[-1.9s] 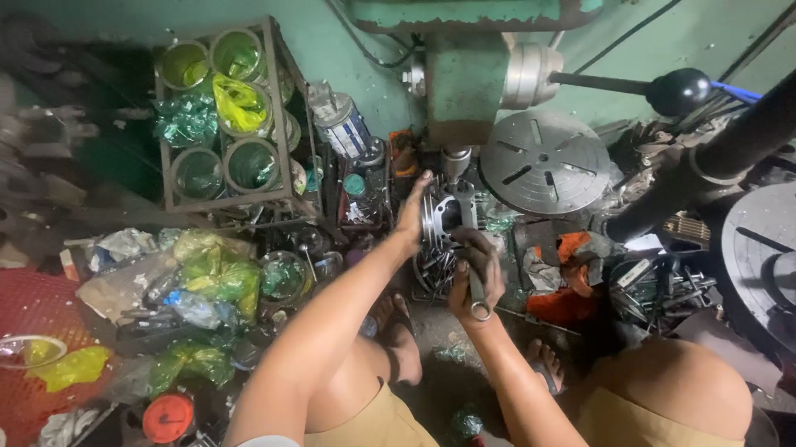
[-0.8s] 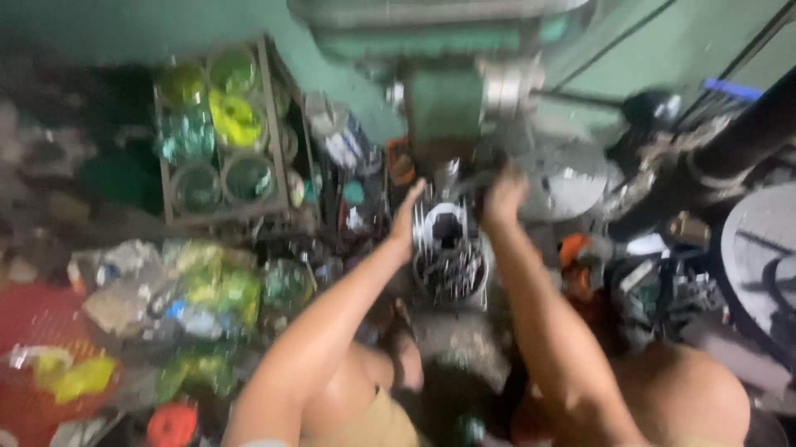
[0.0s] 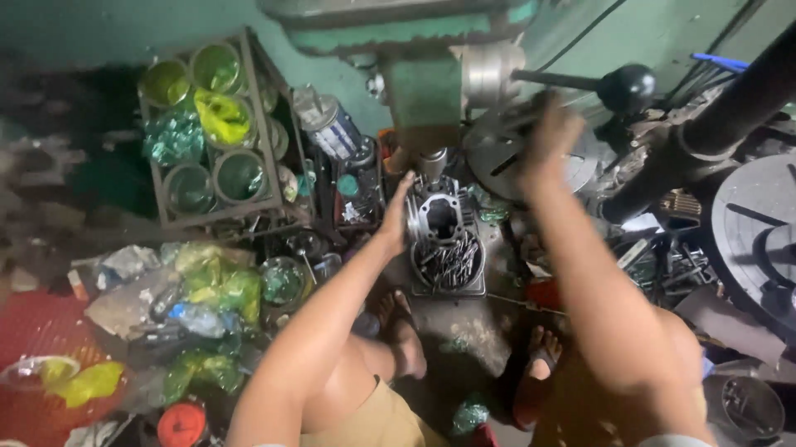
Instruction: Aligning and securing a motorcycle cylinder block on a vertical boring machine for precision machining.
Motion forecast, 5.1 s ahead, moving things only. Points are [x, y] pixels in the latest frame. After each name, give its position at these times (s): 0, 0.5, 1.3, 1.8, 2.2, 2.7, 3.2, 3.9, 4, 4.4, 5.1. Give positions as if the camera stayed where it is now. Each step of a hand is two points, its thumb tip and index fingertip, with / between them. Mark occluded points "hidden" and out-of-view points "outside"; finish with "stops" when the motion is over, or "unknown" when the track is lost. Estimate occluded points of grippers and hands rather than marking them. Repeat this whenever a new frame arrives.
left hand: [415, 174]/[423, 184] [336, 107]/[298, 97] [440, 171]/[439, 166] [442, 166]/[440, 165] [448, 164]/[440, 167] [449, 164]/[439, 166] [446, 164]/[439, 167] stops
right hand: [520, 109]/[514, 125] [455, 227]/[459, 216] [450, 228]/[468, 211] [451, 222]/[471, 207] [452, 226]/[462, 210] [455, 222]/[461, 206] [454, 227]/[456, 215] [454, 224]/[457, 207] [460, 226]/[462, 212] [452, 223]/[473, 205] [448, 222]/[469, 203]

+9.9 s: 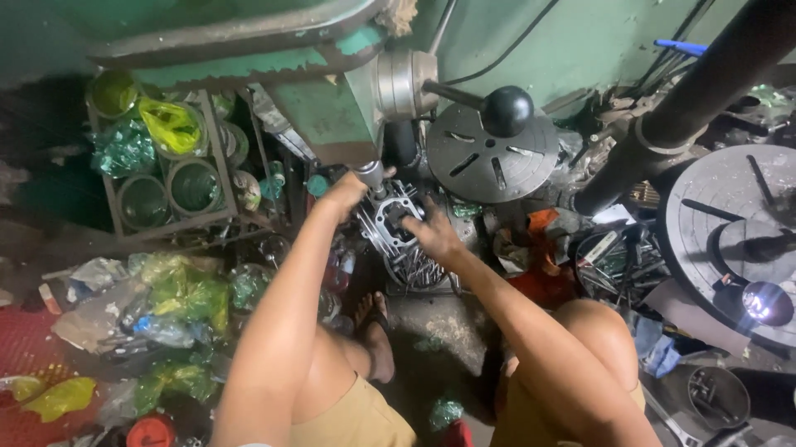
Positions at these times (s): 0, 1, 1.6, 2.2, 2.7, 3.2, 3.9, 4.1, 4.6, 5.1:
steel machine spindle chuck: [371, 173] [369, 168] [371, 168] [371, 170] [384, 166] [386, 159] [380, 166] stops
right hand: [401, 222]/[428, 201] [420, 199]/[434, 196] [409, 196]/[420, 194] [414, 199]/[421, 197] [416, 201]/[433, 205] [412, 201]/[436, 206] [409, 198]/[421, 196] stops

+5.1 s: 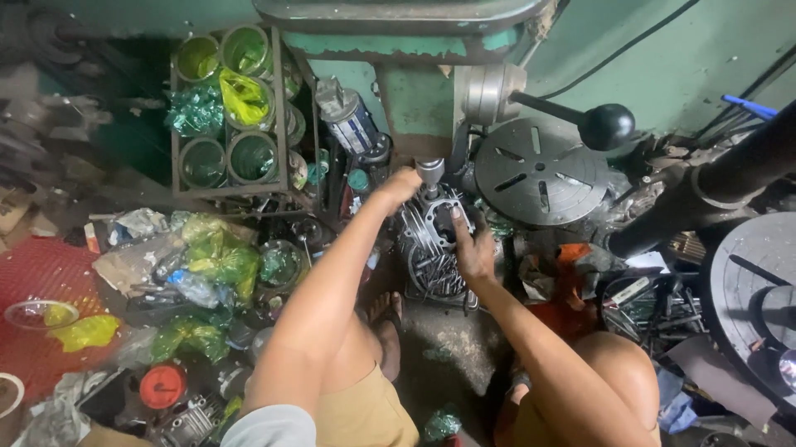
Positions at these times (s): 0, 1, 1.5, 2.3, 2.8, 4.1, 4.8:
left hand: [434, 164]/[424, 179] [438, 163]/[436, 177] [432, 170]/[431, 180] [438, 167]/[431, 172] [438, 165]/[441, 172] [437, 169]/[436, 168] [441, 166]/[445, 167]
right hand: [455, 206]/[464, 206] [459, 207]/[468, 210] [465, 211]/[474, 213] [458, 209]/[477, 213] [458, 213]/[471, 214] [456, 209]/[483, 216] [460, 209]/[479, 211]

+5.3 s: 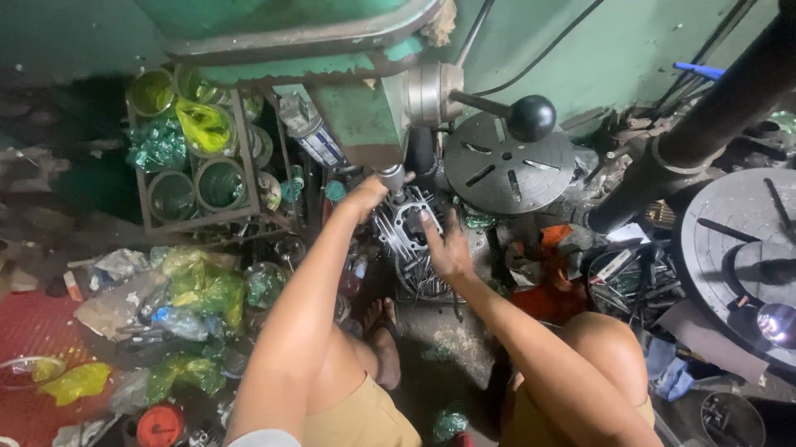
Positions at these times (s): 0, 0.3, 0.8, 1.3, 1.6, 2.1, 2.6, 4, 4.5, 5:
left hand: [408, 175]/[409, 173] [411, 173]/[408, 173] [406, 177]/[408, 178] [409, 176]/[410, 173] [404, 178]/[406, 171] [407, 179]/[406, 173] [409, 178]/[406, 170] [412, 179]/[407, 177] [392, 182]/[391, 187] [391, 178]/[389, 189]

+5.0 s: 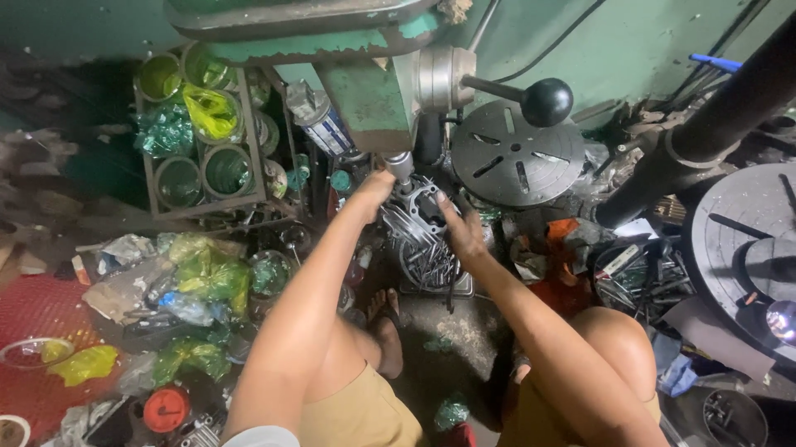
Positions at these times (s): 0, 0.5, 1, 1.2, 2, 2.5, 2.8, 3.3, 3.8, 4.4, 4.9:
left hand: [399, 166]/[397, 178] [404, 164]/[402, 176] [408, 161]/[410, 168] [408, 165]/[412, 171] [412, 165]/[412, 169] [411, 166]/[414, 170] [414, 163]/[416, 165] [410, 162]/[414, 162] [410, 163]/[418, 165] [412, 162]/[410, 159] [418, 166]/[416, 168]

